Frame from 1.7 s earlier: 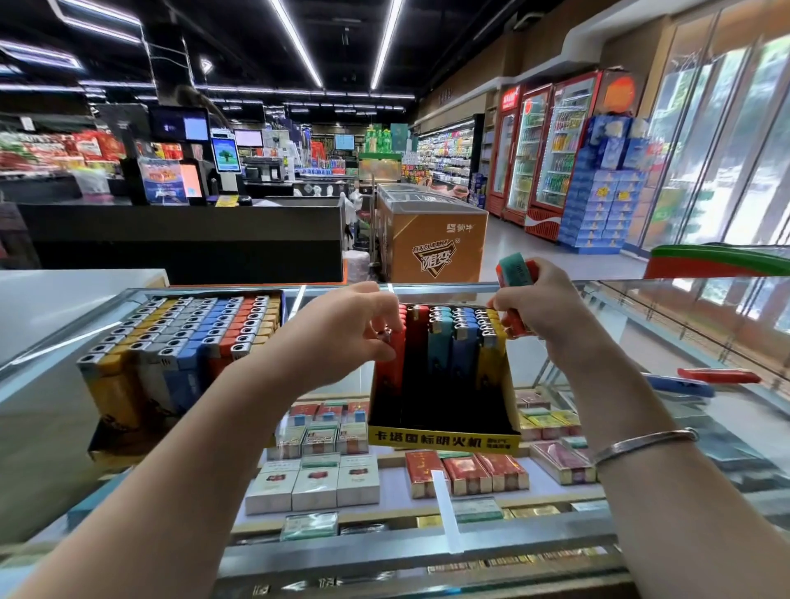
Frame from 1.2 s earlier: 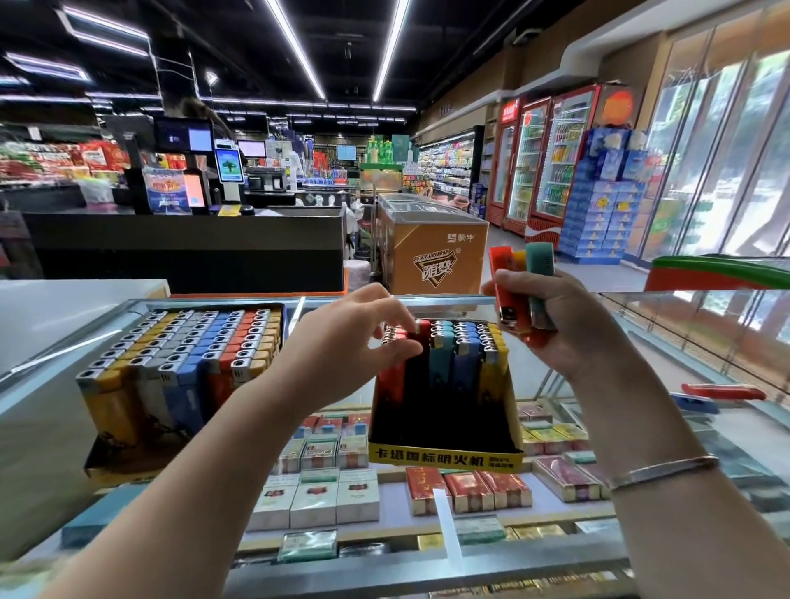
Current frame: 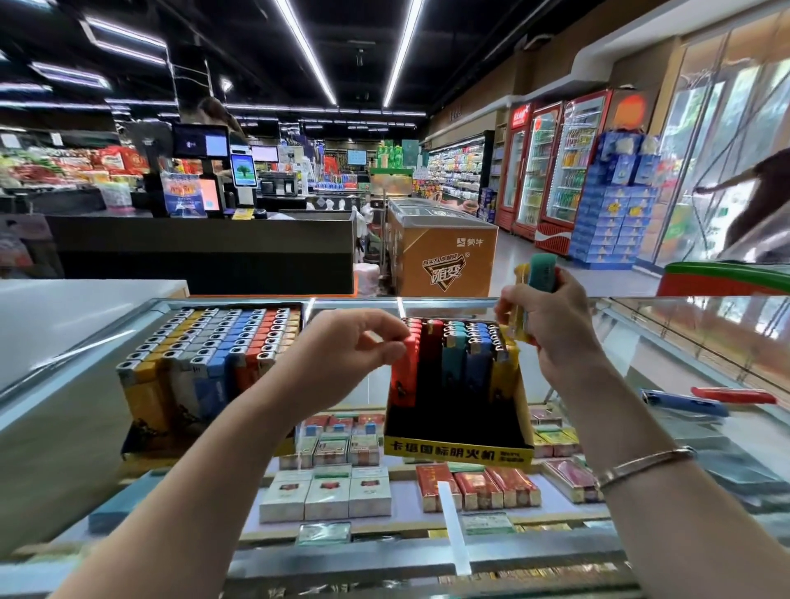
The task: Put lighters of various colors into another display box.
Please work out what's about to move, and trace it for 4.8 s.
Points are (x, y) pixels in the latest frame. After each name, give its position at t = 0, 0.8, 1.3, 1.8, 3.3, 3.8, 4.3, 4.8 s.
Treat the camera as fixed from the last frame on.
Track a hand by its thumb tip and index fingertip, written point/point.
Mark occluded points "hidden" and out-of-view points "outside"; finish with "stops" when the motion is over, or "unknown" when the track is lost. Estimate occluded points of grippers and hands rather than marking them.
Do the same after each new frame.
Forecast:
yellow lighter: (521, 300) (513, 302) (496, 289) (470, 299) (505, 375) (504, 377) stops
red lighter: hidden (533, 333) (513, 335) (548, 333) (543, 326) (506, 317) (486, 316) (442, 346)
teal lighter: (541, 284) (542, 289) (526, 290) (555, 284) (564, 285) (515, 301) (509, 294) (527, 297)
left hand: (406, 353)/(419, 340) (407, 362)/(405, 359) (484, 349)/(499, 313) (458, 287)/(457, 269) (499, 365)/(505, 321) (507, 350)/(505, 334) (492, 322)/(481, 284) (447, 350)/(464, 310)
right hand: (503, 286)/(515, 275) (497, 289)/(506, 279) (485, 267)/(470, 274) (513, 271)/(514, 282) (526, 261)/(512, 276) (505, 248)/(471, 274) (481, 258)/(430, 265) (499, 266)/(478, 294)

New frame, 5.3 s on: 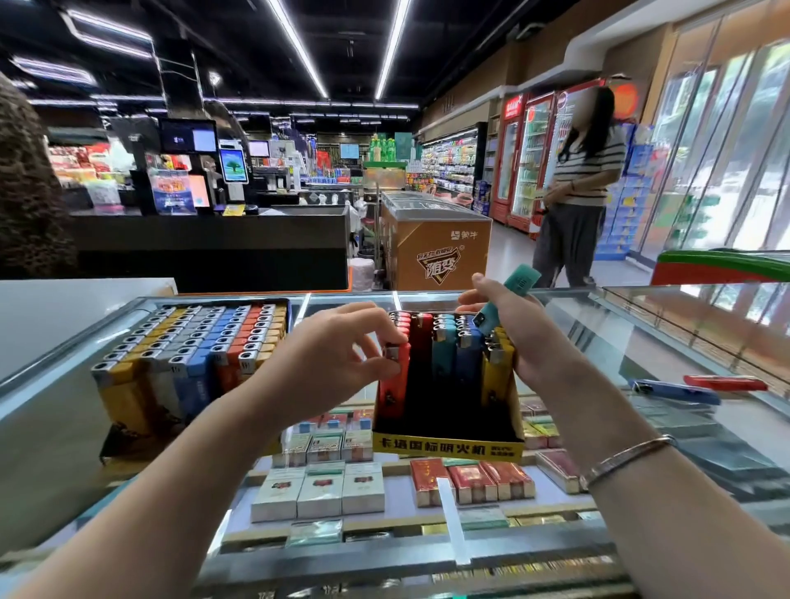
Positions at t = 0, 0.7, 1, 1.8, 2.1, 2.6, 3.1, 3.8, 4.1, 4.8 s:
teal lighter: (506, 299) (505, 300) (506, 299) (503, 280) (481, 296) (459, 289) (427, 346) (444, 354) hidden hidden
left hand: (399, 371)/(411, 350) (393, 362)/(397, 346) (387, 361)/(391, 343) (423, 336)/(416, 304) (446, 326)/(455, 300) (432, 284)/(432, 271) (439, 320)/(442, 310) (454, 334)/(463, 328) (435, 343)/(455, 308) (442, 341)/(460, 304)
right hand: (470, 279)/(458, 308) (470, 277)/(457, 308) (471, 278)/(456, 307) (489, 247)/(441, 282) (451, 258)/(432, 282) (479, 245)/(434, 280) (458, 310)/(451, 322) (459, 312)/(451, 325) (494, 292)/(479, 305) (671, 359)/(666, 353)

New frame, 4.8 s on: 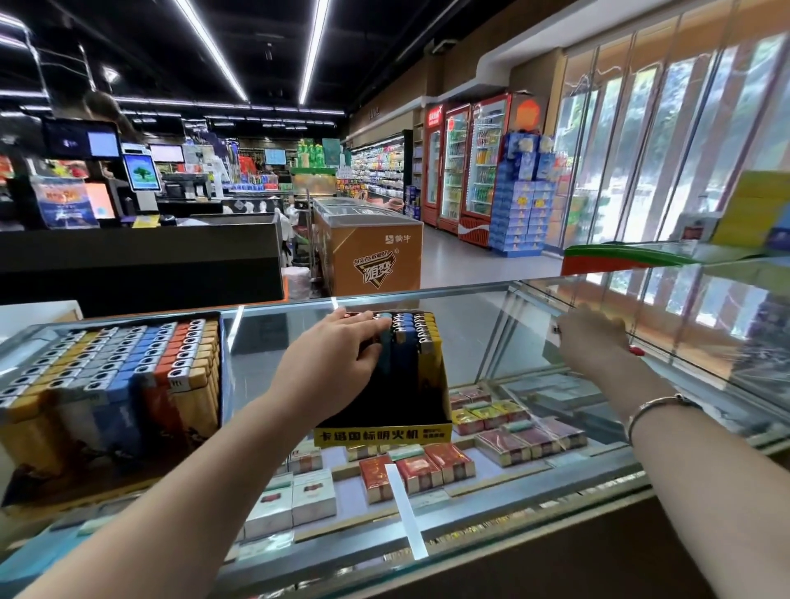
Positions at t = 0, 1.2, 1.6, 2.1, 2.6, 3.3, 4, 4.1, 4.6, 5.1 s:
red lighter: (634, 351) (360, 283) (329, 271) (329, 371) (319, 362) (317, 377) (320, 383) (319, 383) hidden hidden
blue lighter: hidden (410, 287) (445, 285) (450, 301) (448, 302) (447, 302) (439, 303) (439, 302) (403, 308) (392, 316)
left hand: (378, 339)/(392, 303) (374, 301)/(375, 278) (340, 274)/(334, 244) (350, 358)/(363, 332) (327, 335)/(329, 329) (334, 362)/(330, 352) (337, 372)/(334, 361) (338, 374)/(334, 363) (415, 337)/(400, 284) (410, 321)/(404, 260)
right hand: (572, 337)/(568, 333) (371, 273)/(367, 281) (420, 269)/(418, 264) (443, 264)/(426, 278) (443, 261)/(424, 277) (444, 262)/(425, 277) (450, 258)/(423, 279) (450, 257)/(421, 281) (419, 249)/(378, 292) (405, 257)/(347, 297)

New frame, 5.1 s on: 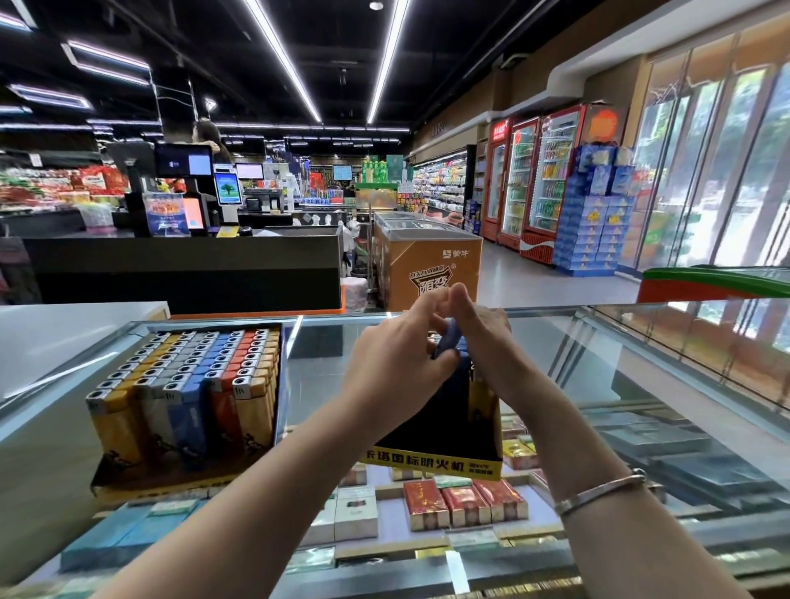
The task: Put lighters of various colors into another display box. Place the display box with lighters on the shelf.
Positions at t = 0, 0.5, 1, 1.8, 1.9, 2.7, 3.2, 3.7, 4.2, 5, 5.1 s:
black and yellow lighter display box: (442, 420) (442, 420) (442, 420) (442, 420) (442, 420) (442, 420) (436, 409) (443, 365) (628, 301) outside outside
blue lighter: (448, 342) (438, 374) (446, 380) (451, 371) (453, 371) (457, 387) hidden hidden hidden hidden hidden
left hand: (466, 347)/(463, 283) (448, 381)/(466, 343) (477, 398)/(454, 372) (462, 373)/(461, 351) (465, 373)/(464, 352) (425, 324)/(418, 288) (394, 340)/(420, 374) (403, 329)/(418, 348) (556, 292)/(555, 312) outside outside
right hand: (464, 283)/(402, 318) (495, 289)/(455, 332) (493, 292)/(457, 335) (490, 295)/(455, 337) (487, 296)/(453, 335) (490, 297)/(458, 331) (492, 345)/(465, 360) (485, 328)/(464, 343) (666, 288)/(649, 310) outside unknown

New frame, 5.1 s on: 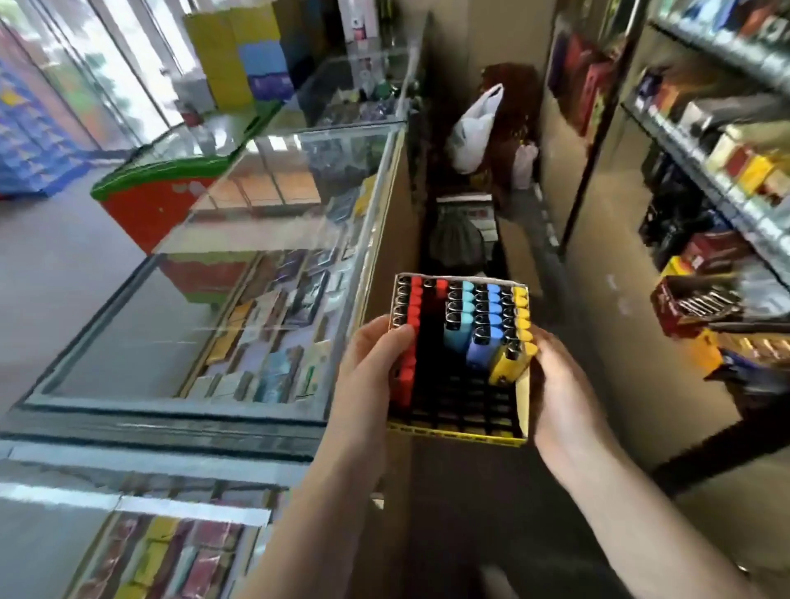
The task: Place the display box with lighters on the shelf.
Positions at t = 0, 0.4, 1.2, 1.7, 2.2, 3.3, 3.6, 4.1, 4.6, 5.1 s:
black and yellow lighter display box: (460, 358) (596, 276) (613, 130) (610, 128) (606, 163) (627, 173) (628, 171) (628, 166) (628, 166) hidden
left hand: (417, 335)/(410, 317) (563, 247)/(558, 246) (595, 111)/(597, 113) (605, 111)/(599, 118) (598, 158)/(597, 156) (609, 183)/(611, 177) (612, 181)/(612, 174) (569, 165)/(575, 164) (505, 230)/(506, 232) (509, 338)/(500, 339)
right hand: (527, 327)/(502, 322) (650, 268)/(613, 277) (631, 158)/(636, 138) (624, 150)/(626, 137) (616, 179)/(615, 173) (622, 187)/(631, 191) (625, 186)/(631, 190) (598, 160)/(592, 160) (552, 215)/(546, 221) (529, 278)/(527, 288)

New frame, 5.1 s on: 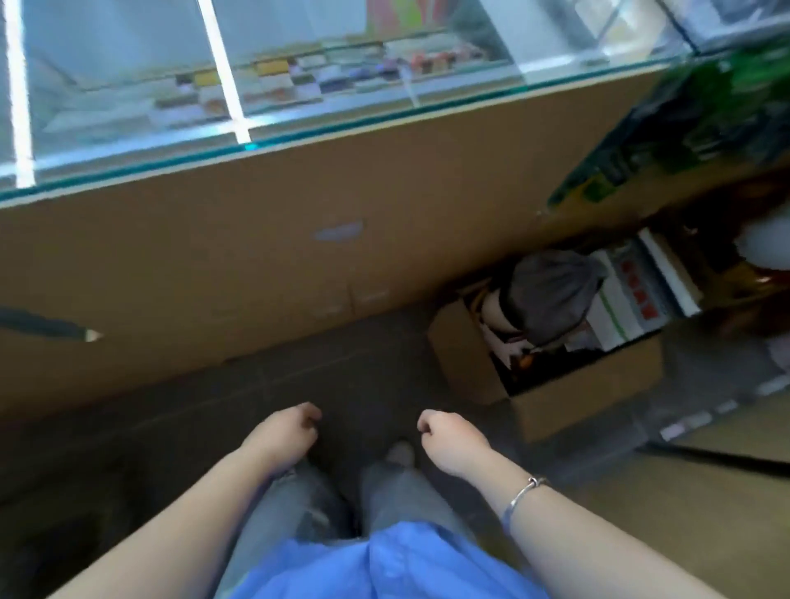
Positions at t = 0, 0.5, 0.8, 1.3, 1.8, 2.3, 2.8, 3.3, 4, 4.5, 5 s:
blue and yellow lighter display box: hidden hidden hidden outside outside outside outside outside outside (579, 406) outside
left hand: (310, 427)/(322, 411) outside/(37, 591) outside outside outside outside outside outside outside (632, 247)/(645, 326) outside
right hand: (429, 432)/(418, 431) (128, 482)/(136, 484) (5, 488)/(27, 491) outside outside outside outside outside (122, 269)/(27, 280) outside/(716, 440) outside

